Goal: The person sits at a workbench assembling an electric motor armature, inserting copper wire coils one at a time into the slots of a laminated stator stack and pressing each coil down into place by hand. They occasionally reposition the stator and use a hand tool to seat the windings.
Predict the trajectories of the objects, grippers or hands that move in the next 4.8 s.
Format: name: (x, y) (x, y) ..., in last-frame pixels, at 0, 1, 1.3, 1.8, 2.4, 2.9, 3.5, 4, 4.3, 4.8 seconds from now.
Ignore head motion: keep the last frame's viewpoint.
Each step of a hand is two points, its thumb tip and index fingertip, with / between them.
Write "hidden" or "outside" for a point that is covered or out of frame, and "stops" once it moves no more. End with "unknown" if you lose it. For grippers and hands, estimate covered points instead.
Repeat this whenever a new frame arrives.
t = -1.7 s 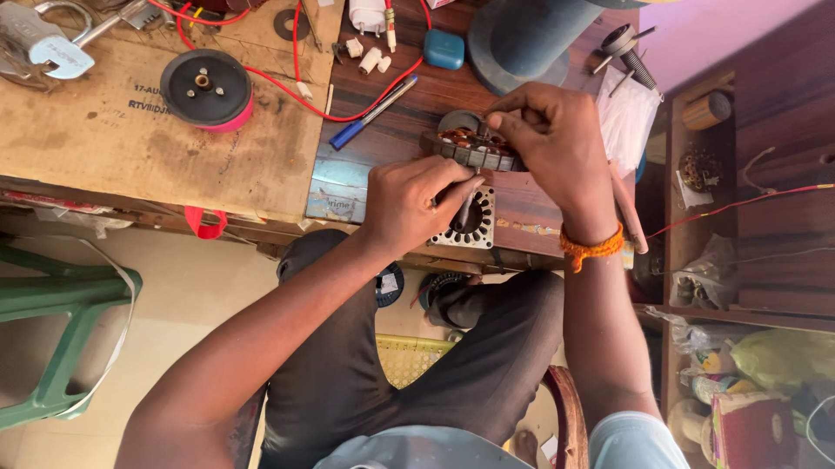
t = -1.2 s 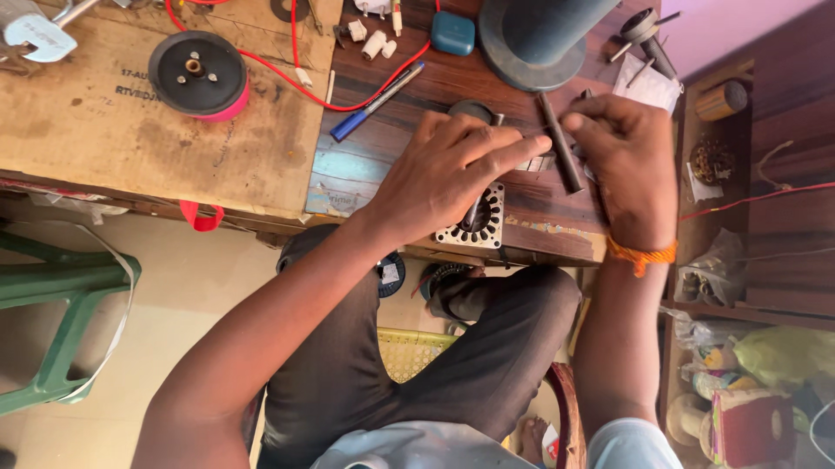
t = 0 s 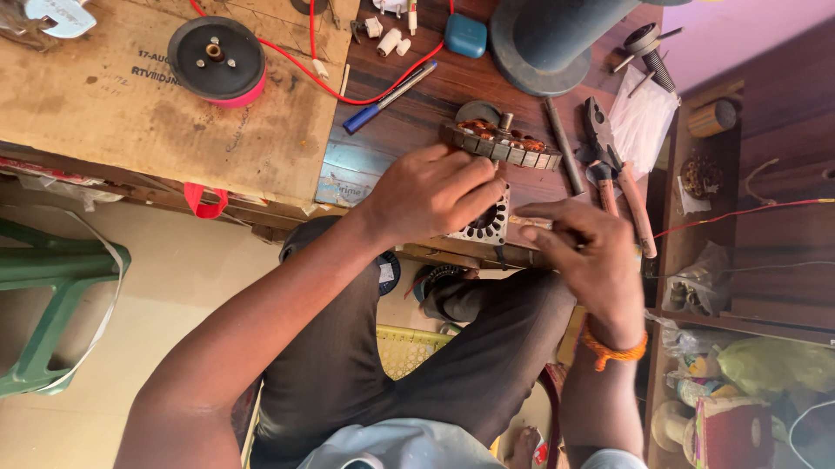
round motor stator with copper windings: (501, 147) (523, 151) (512, 148) (520, 149) (499, 134) (505, 145) (515, 144) (512, 133) (506, 131) (505, 132)
thin copper wire: (514, 219) (566, 125) (563, 165) (496, 200) (523, 126) (561, 117) (532, 175) (511, 201) (543, 163) (540, 101)
left hand: (486, 184)/(491, 180) (507, 163)/(550, 128) (502, 167)/(529, 96) (500, 179)/(524, 168) (493, 164)/(476, 167) (487, 157)/(549, 151) (511, 163)/(536, 106) (493, 177)/(495, 171) (499, 170)/(479, 164) (509, 158)/(488, 157)
right hand: (524, 231)/(532, 214) (575, 123)/(573, 120) (574, 172)/(574, 169) (503, 203)/(508, 200) (535, 124)/(539, 116) (567, 116)/(568, 116) (535, 178)/(540, 171) (516, 204)/(512, 194) (553, 169)/(557, 159) (550, 102)/(552, 99)

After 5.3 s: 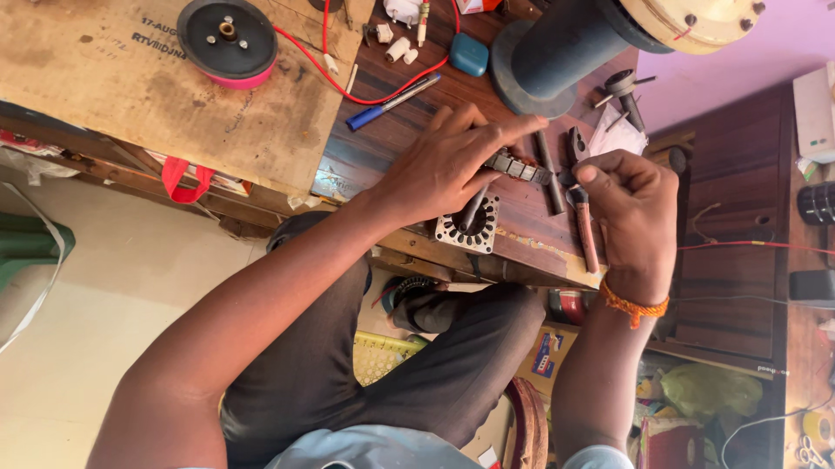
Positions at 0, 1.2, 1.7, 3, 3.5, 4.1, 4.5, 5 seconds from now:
round motor stator with copper windings: (509, 164) (496, 153) (506, 160) (503, 150) (502, 151) (517, 160) (527, 163) (507, 147)
thin copper wire: (574, 171) (522, 165) (549, 138) (508, 222) (522, 130) (566, 172) (506, 201) (540, 199)
left hand: (500, 181)/(536, 118) (489, 191)/(476, 186) (504, 186)/(524, 173) (484, 187)/(477, 186) (497, 178)/(484, 173) (505, 166)/(555, 118) (510, 169)/(561, 139) (503, 174)/(494, 177)
right hand: (582, 168)/(580, 171) (531, 171)/(540, 162) (554, 137)/(554, 137) (516, 233)/(519, 215) (528, 128)/(528, 127) (571, 172)/(574, 171) (512, 204)/(515, 200) (547, 211)/(552, 195)

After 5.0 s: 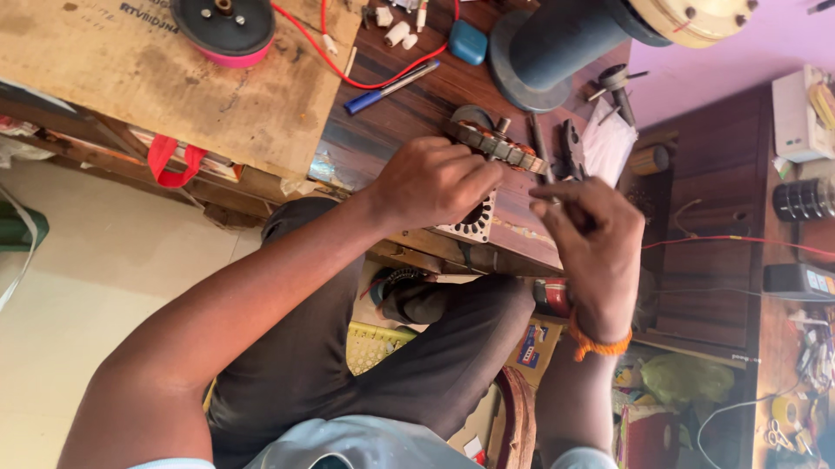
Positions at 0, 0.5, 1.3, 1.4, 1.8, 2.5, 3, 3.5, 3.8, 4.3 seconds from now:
round motor stator with copper windings: (498, 146) (502, 150) (510, 158) (511, 158) (511, 155) (496, 144) (499, 147) (499, 148) (506, 151) (519, 160)
thin copper wire: (530, 198) (518, 133) (535, 184) (535, 184) (497, 201) (517, 136) (518, 131) (515, 124) (541, 126) (548, 181)
left hand: (494, 173)/(485, 175) (495, 173)/(479, 166) (514, 185)/(550, 108) (515, 185)/(550, 111) (499, 173)/(549, 166) (494, 174)/(481, 169) (498, 177)/(483, 173) (494, 175)/(477, 172) (507, 186)/(496, 179) (509, 173)/(547, 116)
right hand: (537, 209)/(542, 194) (525, 130)/(525, 125) (540, 182)/(543, 181) (540, 184)/(544, 182) (499, 203)/(503, 202) (524, 136)/(524, 132) (523, 129)/(523, 125) (520, 122)/(519, 123) (545, 127)/(545, 125) (552, 184)/(554, 177)

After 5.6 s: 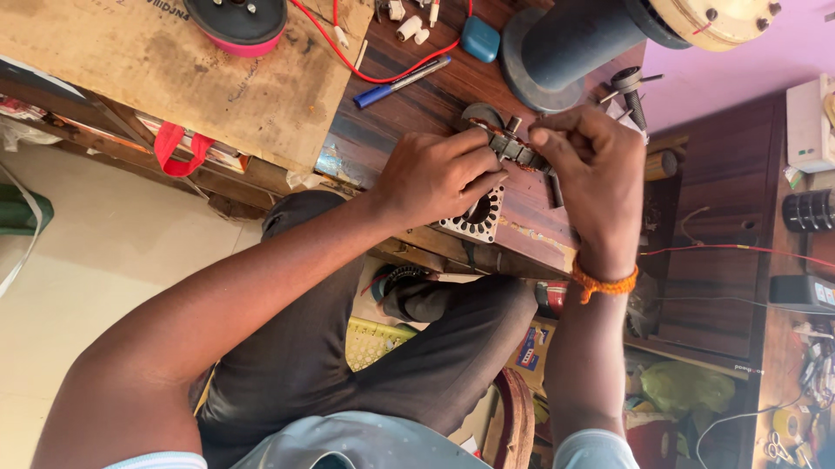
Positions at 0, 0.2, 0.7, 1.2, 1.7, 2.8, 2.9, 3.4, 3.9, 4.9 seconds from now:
round motor stator with copper windings: (506, 146) (510, 148) (511, 148) (528, 160) (522, 156) (502, 142) (502, 141) (521, 149) (517, 154) (526, 151)
thin copper wire: (528, 134) (529, 134) (539, 120) (589, 164) (555, 190) (529, 156) (523, 141) (545, 120) (576, 170) (507, 217)
left hand: (503, 178)/(483, 171) (503, 180)/(486, 171) (508, 176)/(493, 175) (508, 162)/(562, 122) (492, 160)/(545, 126) (497, 177)/(486, 173) (499, 175)/(488, 169) (513, 184)/(510, 177) (524, 181)/(560, 106) (522, 186)/(525, 179)
right hand: (536, 132)/(538, 129) (535, 133)/(535, 130) (548, 120)/(549, 123) (595, 159)/(594, 163) (559, 191)/(562, 192) (541, 162)/(546, 154) (534, 137)/(539, 132) (551, 118)/(551, 121) (581, 170)/(587, 169) (512, 220)/(517, 213)

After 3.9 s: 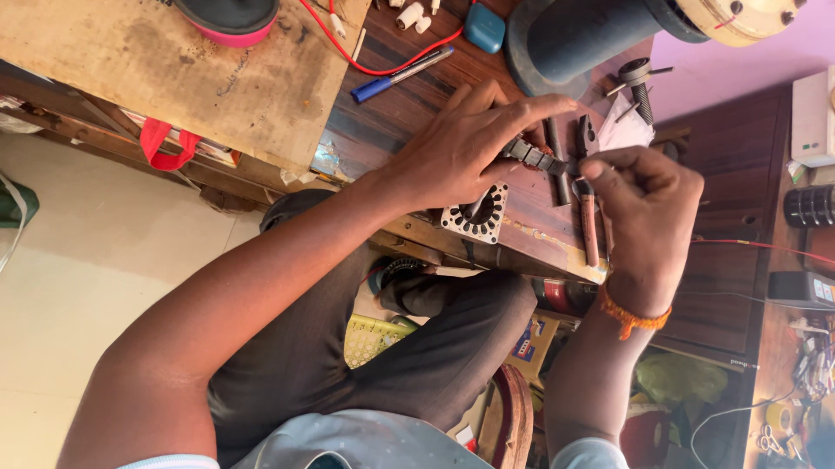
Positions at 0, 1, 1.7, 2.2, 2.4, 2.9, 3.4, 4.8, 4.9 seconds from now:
round motor stator with copper windings: (521, 151) (530, 148) (511, 137) (506, 138) (508, 140) (531, 156) (525, 152) (519, 143) (527, 151)
thin copper wire: (581, 167) (508, 214) (540, 151) (537, 127) (545, 114) (592, 144) (522, 197) (559, 114) (567, 127)
left hand: (527, 178)/(568, 102) (525, 184)/(529, 176) (514, 180)/(507, 168) (509, 176)/(539, 133) (506, 174)/(545, 137) (529, 171)/(579, 110) (527, 171)/(564, 97) (522, 179)/(519, 169) (515, 168)/(556, 165)
right hand: (586, 167)/(592, 166) (513, 217)/(519, 210) (552, 154)/(552, 148) (544, 126)/(542, 121) (552, 113)/(553, 110) (598, 143)/(597, 145) (527, 202)/(531, 197) (565, 111)/(561, 110) (575, 124)/(570, 125)

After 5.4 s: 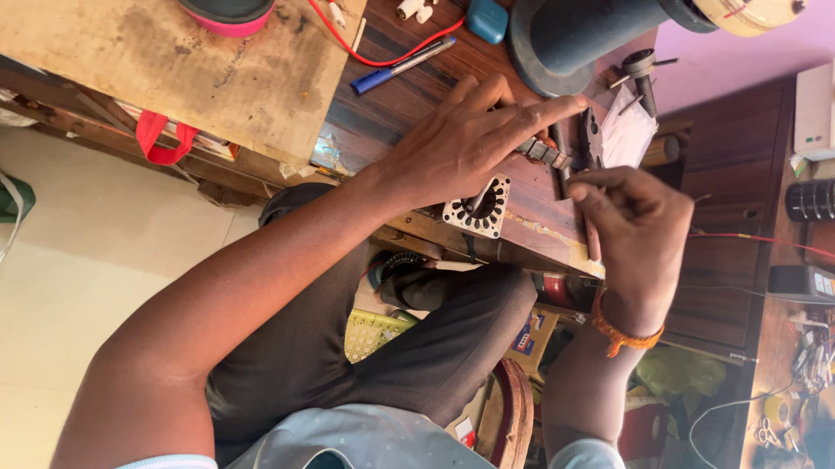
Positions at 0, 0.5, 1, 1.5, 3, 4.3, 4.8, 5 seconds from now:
round motor stator with copper windings: (532, 149) (534, 149) (514, 130) (521, 135) (517, 133) (536, 151) (520, 139) (535, 144)
thin copper wire: (568, 185) (501, 195) (543, 166) (552, 105) (553, 180) (584, 146) (514, 184) (513, 195)
left hand: (533, 169)/(585, 97) (518, 170)/(548, 164) (500, 162)/(494, 156) (507, 167)/(505, 157) (517, 153)/(500, 158) (520, 155)/(579, 112) (519, 158)/(573, 144) (514, 173)/(522, 166)
right hand: (577, 191)/(578, 181) (503, 190)/(516, 197) (556, 167)/(559, 158) (555, 102)/(555, 101) (556, 183)/(564, 174) (590, 147)/(589, 147) (520, 189)/(526, 183) (513, 191)/(521, 188)

